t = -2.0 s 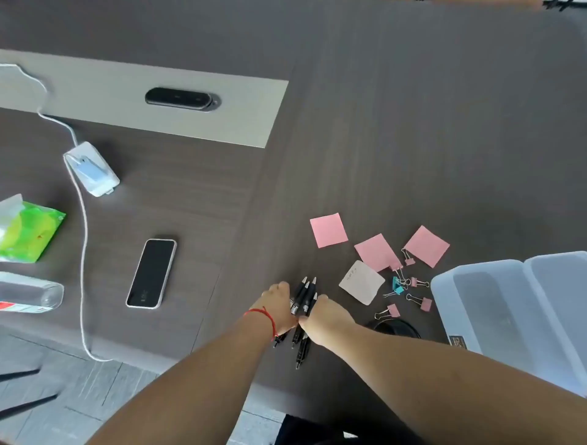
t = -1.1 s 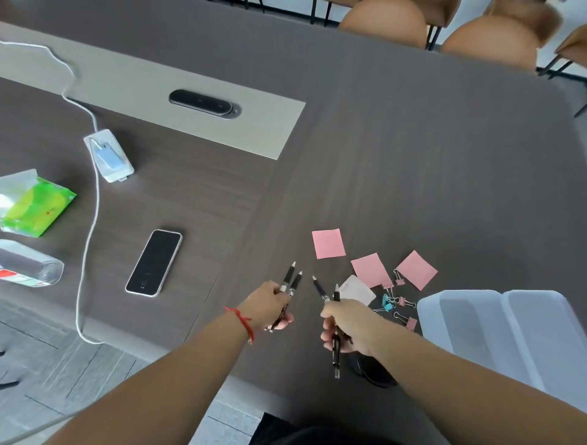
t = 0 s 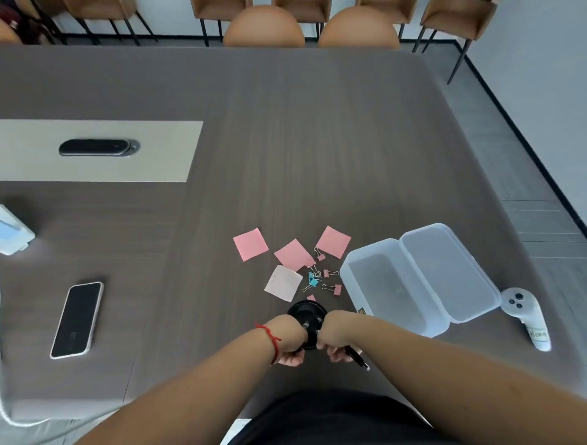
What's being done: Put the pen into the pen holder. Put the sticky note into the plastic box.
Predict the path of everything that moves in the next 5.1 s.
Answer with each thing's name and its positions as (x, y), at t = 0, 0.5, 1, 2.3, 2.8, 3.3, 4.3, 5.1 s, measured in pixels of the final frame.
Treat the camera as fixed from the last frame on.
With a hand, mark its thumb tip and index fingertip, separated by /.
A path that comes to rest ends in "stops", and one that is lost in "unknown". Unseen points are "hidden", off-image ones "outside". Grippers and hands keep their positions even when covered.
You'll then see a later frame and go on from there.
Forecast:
bunch of black pens: (302, 345) (301, 342) (298, 334) (287, 322) stops
bunch of black pens: (347, 350) (328, 337) (319, 332) (313, 321) stops
pale sticky note: (283, 283) (283, 283) (283, 283) (290, 284) (250, 236) (256, 244) (273, 240) hidden
pink sticky note: (250, 244) (250, 244) (250, 244) (250, 244) (250, 244) (251, 238) (286, 233) hidden
pink sticky note: (293, 256) (293, 256) (293, 256) (293, 256) (283, 263) (278, 239) (283, 240) hidden
pink sticky note: (333, 242) (333, 242) (333, 242) (333, 242) (333, 242) (333, 242) (333, 245) (345, 242)
left hand: (302, 339)/(306, 343) (299, 340)/(304, 343) (294, 332)/(294, 323) (283, 281)/(270, 272) (244, 241)/(238, 249) (251, 247)/(246, 248) (281, 243)/(281, 233) (344, 233)/(347, 234)
right hand: (321, 345)/(328, 349) (316, 341)/(319, 341) (321, 331)/(327, 334) (318, 242)/(318, 235) (295, 254)/(297, 251) (293, 241)/(298, 240) (344, 245)/(349, 239) (352, 243)/(360, 241)

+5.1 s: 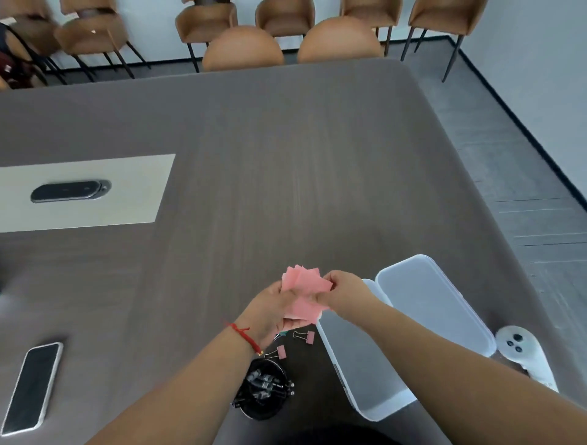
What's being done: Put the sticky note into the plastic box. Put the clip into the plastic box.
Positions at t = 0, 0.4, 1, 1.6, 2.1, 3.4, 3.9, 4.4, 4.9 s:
pink sticky note: (305, 293) (352, 310) (362, 326) (338, 326) (342, 311) stops
bunch of pink binder clips: (306, 337) (306, 337) (306, 337) (306, 337) (306, 337) (292, 301) (293, 305) (293, 308) (358, 317)
bunch of teal and pink binder clips: (279, 345) (279, 345) (279, 345) (279, 345) (279, 345) (281, 331) (260, 333) (254, 339) (254, 342)
left hand: (301, 285)/(308, 283) (344, 302)/(353, 303) (346, 345)/(345, 330) (337, 338)/(331, 326) (341, 320)/(334, 309) (282, 345)/(287, 316) (266, 347)/(264, 336) (253, 344)/(257, 332) (242, 371)/(251, 348)
right hand: (311, 296)/(321, 292) (361, 308)/(364, 309) (383, 328)/(375, 330) (352, 319)/(353, 318) (363, 315)/(358, 312) (304, 329)/(291, 304) (298, 329)/(291, 308) (291, 328)/(292, 313) (351, 322)/(348, 311)

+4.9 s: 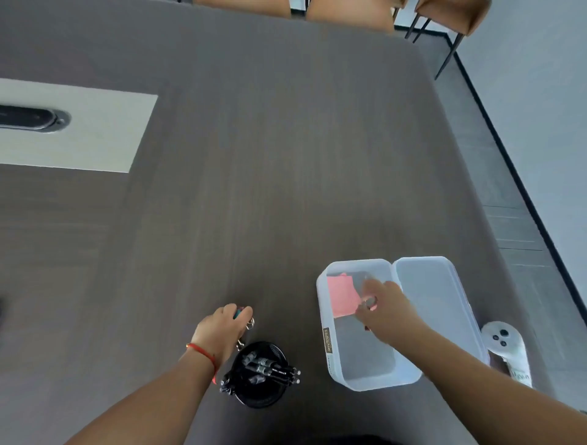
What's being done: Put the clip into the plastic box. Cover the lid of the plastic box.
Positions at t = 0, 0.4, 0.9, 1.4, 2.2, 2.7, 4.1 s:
bunch of pink binder clips: (369, 304) (348, 331) (357, 353) (357, 353) (357, 353) (357, 353) hidden
bunch of teal and pink binder clips: (244, 321) (244, 327) (224, 295) (384, 323) (385, 340) (394, 338) hidden
translucent plastic box lid: (440, 307) (440, 307) (440, 307) (440, 307) (440, 307) (433, 315) (374, 322)
left hand: (228, 350)/(241, 327) (233, 346)/(240, 323) (224, 289)/(221, 289) (380, 318)/(375, 313) (379, 349)/(387, 316) (352, 303)/(337, 288) (338, 282)/(353, 313)
right hand: (361, 308)/(357, 297) (350, 344)/(344, 334) (406, 354)/(394, 339) (422, 358)/(406, 340) (423, 357)/(404, 338) (449, 303)/(458, 284) (356, 341)/(361, 301)

